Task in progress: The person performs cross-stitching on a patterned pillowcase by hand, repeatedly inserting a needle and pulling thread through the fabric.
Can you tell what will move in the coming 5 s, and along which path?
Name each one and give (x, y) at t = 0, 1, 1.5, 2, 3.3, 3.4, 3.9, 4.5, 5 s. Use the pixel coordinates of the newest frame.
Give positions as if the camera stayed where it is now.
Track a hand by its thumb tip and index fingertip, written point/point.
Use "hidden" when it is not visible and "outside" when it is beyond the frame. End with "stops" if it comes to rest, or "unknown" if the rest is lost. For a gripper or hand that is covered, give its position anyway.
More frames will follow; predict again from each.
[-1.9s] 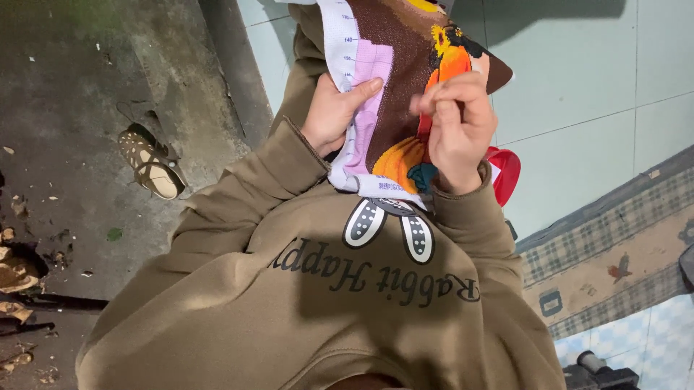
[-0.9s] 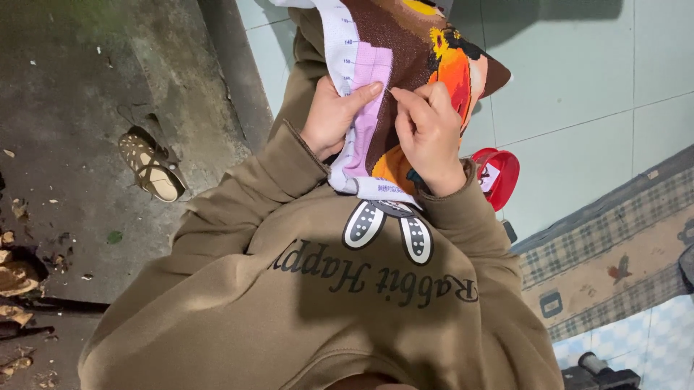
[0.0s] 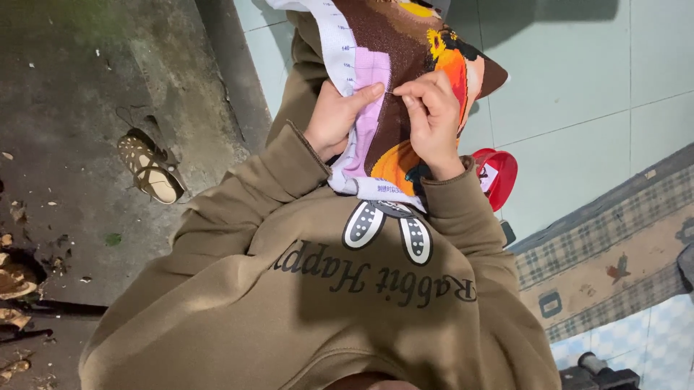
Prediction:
sewing needle with brown thread: (390, 92) (467, 101) (408, 221) (396, 139) (399, 96) (397, 97) (398, 98) (452, 152) (395, 92)
left hand: (376, 92)/(378, 79) (377, 96)/(372, 83) (381, 118)/(375, 100) (382, 96)/(367, 77) (378, 96)/(374, 80) (378, 96)/(373, 81) (381, 100)/(377, 84) (377, 94)/(374, 82) (375, 92)/(375, 79)
right hand: (406, 98)/(396, 94) (497, 97)/(495, 97) (434, 209)/(425, 212) (417, 119)/(410, 116) (412, 103)/(405, 98) (411, 102)/(404, 98) (405, 104)/(406, 101) (492, 138)/(489, 138) (407, 101)/(402, 95)

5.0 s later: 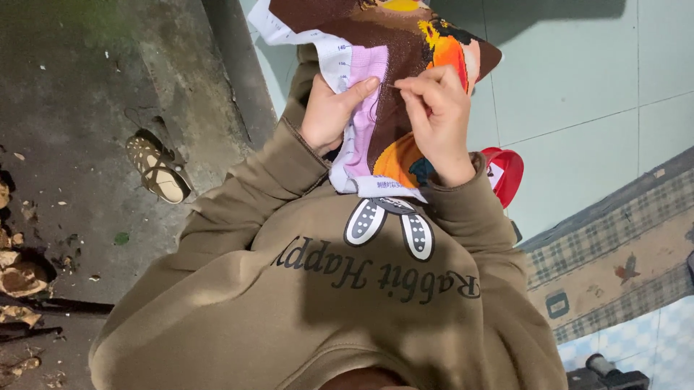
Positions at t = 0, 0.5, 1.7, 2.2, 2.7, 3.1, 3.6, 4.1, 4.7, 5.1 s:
sewing needle with brown thread: (391, 85) (388, 84) (389, 84) (390, 84) (387, 79) (521, 58) (387, 80) stops
right hand: (404, 94)/(398, 88) (402, 99)/(395, 84) (410, 95)/(396, 84) (404, 87)/(396, 85) (390, 88)/(387, 80) (495, 58)/(499, 52) (404, 93)/(394, 81) (401, 98)/(394, 83) (405, 87)/(396, 82) (405, 87)/(396, 83)

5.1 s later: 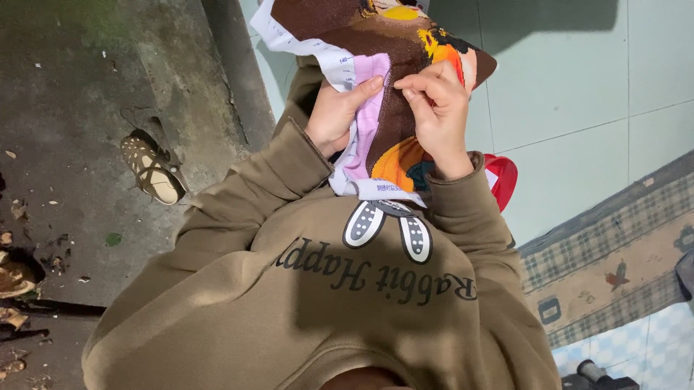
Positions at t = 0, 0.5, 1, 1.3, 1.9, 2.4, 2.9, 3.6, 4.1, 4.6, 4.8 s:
brown patterned cross-stitch pillowcase: (401, 67) (402, 62) (402, 76) (401, 71) (401, 76) (402, 70) (402, 69) (401, 67) (402, 59) (396, 53) (391, 78)
sewing needle with brown thread: (391, 86) (383, 86) (402, 155) (395, 85) (391, 130) (389, 83) (391, 84) (390, 82) (386, 79) (378, 85) (399, 73)
right hand: (406, 91)/(397, 87) (387, 87)/(385, 79) (420, 127)/(417, 124) (407, 95)/(401, 89) (400, 129)/(396, 129) (400, 97)/(392, 86) (401, 90)/(398, 87) (405, 88)/(396, 84) (393, 87)/(390, 79) (384, 85)/(383, 79) (420, 68)/(420, 64)

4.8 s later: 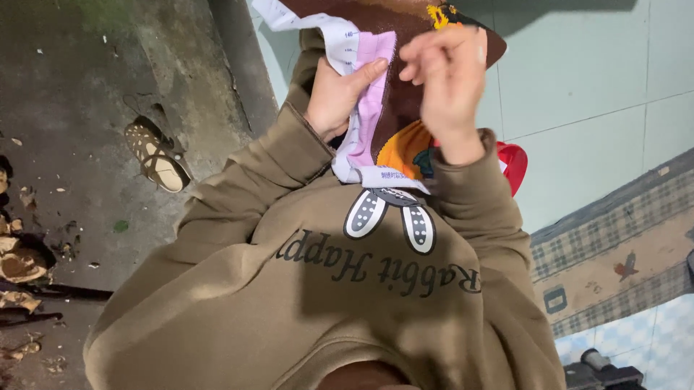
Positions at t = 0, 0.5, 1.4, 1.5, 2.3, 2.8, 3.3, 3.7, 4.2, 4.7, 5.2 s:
brown patterned cross-stitch pillowcase: (397, 65) (405, 69) (415, 78) (416, 78) (415, 56) (416, 56) (415, 53) (413, 52) (409, 68) (411, 53) (413, 52)
sewing needle with brown thread: (404, 60) (453, 109) (365, 153) (367, 152) (398, 67) (399, 67) (402, 67) (401, 68) (423, 57) (402, 69) (399, 63)
left hand: (380, 68)/(377, 60) (374, 70)/(371, 57) (365, 46)/(381, 39) (378, 75)/(382, 63) (382, 63)/(384, 50) (384, 68)/(384, 51) (386, 65)/(390, 50) (387, 68)/(390, 51) (384, 68)/(387, 52) stops
right hand: (428, 54)/(427, 50) (495, 99)/(502, 98) (378, 149)/(377, 144) (382, 145)/(381, 141) (408, 78)/(402, 68) (409, 79)/(405, 68) (415, 72)/(408, 69) (411, 74)/(408, 71) (475, 40)/(472, 35) (413, 72)/(409, 70) (408, 74)/(403, 68)

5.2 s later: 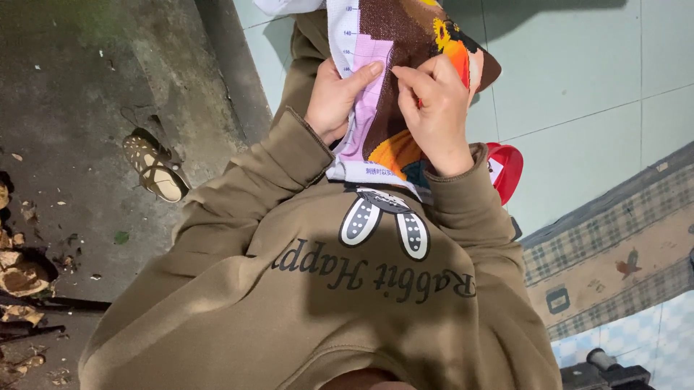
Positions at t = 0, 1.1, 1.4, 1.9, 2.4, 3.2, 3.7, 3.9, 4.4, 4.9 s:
sewing needle with brown thread: (390, 69) (391, 71) (391, 71) (382, 71) (394, 130) (391, 68) stops
right hand: (399, 80)/(394, 74) (407, 77)/(398, 75) (405, 77)/(399, 73) (391, 73)/(387, 69) (406, 108)/(402, 106) (401, 79)/(395, 72) (407, 74)/(399, 72) stops

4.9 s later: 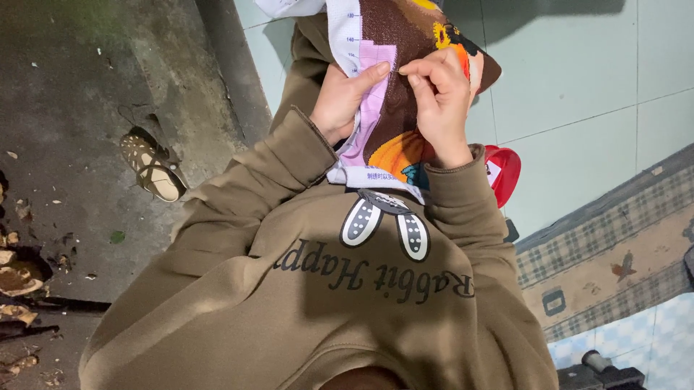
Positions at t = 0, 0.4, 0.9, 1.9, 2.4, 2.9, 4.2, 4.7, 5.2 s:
brown patterned cross-stitch pillowcase: (406, 56) (407, 51) (406, 73) (400, 74) (400, 60) (399, 60) (399, 54) (400, 54) (400, 46)
sewing needle with brown thread: (396, 71) (396, 72) (424, 116) (372, 161) (387, 71) (386, 73) (391, 68) (390, 69) (381, 69)
left hand: (383, 71)/(384, 49) (386, 72)/(389, 55) (379, 72)/(381, 61) (369, 74)/(371, 55) (371, 75)/(374, 59) (372, 75)/(375, 59) (375, 67)/(376, 52) (377, 68)/(377, 51) (376, 70)/(379, 57)
right hand: (410, 76)/(403, 75) (402, 75)/(401, 68) (462, 103)/(459, 104) (385, 149)/(382, 147) (397, 84)/(392, 72) (398, 90)/(392, 75) (406, 74)/(397, 71) (406, 74)/(397, 70) (387, 71)/(382, 64)

